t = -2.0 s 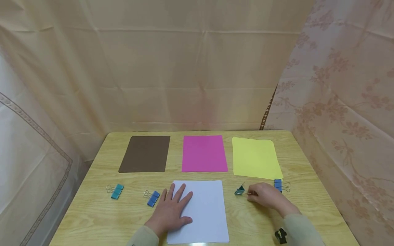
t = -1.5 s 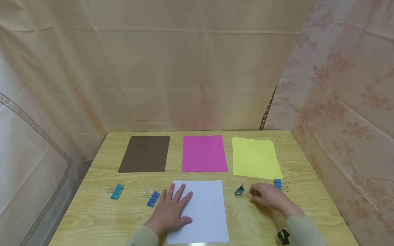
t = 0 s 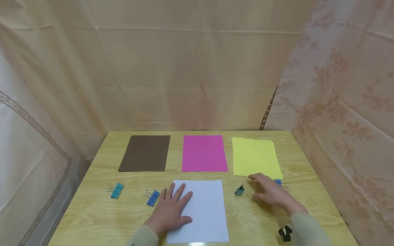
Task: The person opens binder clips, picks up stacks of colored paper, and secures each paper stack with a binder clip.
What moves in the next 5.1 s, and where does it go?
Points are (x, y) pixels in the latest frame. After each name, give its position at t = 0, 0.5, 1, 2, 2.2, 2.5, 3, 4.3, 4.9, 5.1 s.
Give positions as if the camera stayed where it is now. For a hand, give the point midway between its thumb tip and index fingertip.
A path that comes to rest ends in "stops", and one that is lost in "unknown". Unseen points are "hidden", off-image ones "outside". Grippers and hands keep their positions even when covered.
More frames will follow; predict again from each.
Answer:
right hand: (250, 186) (247, 187) (245, 188) (246, 190) (246, 191) (246, 191) (245, 192) (244, 194) stops

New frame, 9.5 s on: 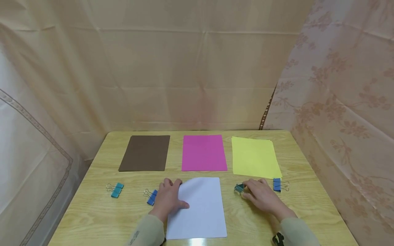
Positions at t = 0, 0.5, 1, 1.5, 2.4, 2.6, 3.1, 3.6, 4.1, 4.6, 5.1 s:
teal binder clip: (239, 189) (239, 188) (239, 188) (239, 189) (239, 188) (239, 188) (239, 186) (236, 180) (236, 176) stops
white paper stack: (196, 207) (196, 207) (196, 207) (196, 207) (196, 206) (196, 206) (199, 203) (199, 197) (200, 191) stops
left hand: (187, 194) (184, 192) (182, 188) (172, 184) (173, 192) (174, 194) (176, 192) (177, 185) (177, 178) stops
right hand: (243, 189) (242, 189) (243, 189) (242, 189) (242, 189) (243, 189) (242, 187) (240, 182) (241, 179) stops

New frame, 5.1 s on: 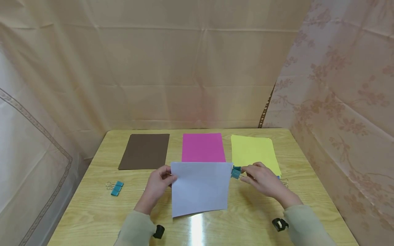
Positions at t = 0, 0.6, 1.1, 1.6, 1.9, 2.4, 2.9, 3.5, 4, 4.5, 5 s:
teal binder clip: (236, 172) (236, 172) (233, 174) (232, 175) (232, 174) (231, 176) (230, 176) (228, 178) (227, 180) (227, 182) (226, 184)
white paper stack: (201, 188) (200, 188) (202, 189) (203, 189) (203, 189) (204, 190) (204, 192) (204, 194) (203, 196) (204, 199) (204, 202)
left hand: (177, 175) (177, 175) (179, 175) (180, 176) (180, 176) (181, 177) (181, 178) (181, 181) (181, 183) (182, 185) (182, 188)
right hand: (241, 176) (241, 177) (238, 177) (237, 178) (236, 179) (234, 178) (232, 179) (231, 179) (229, 181) (230, 183) (233, 182)

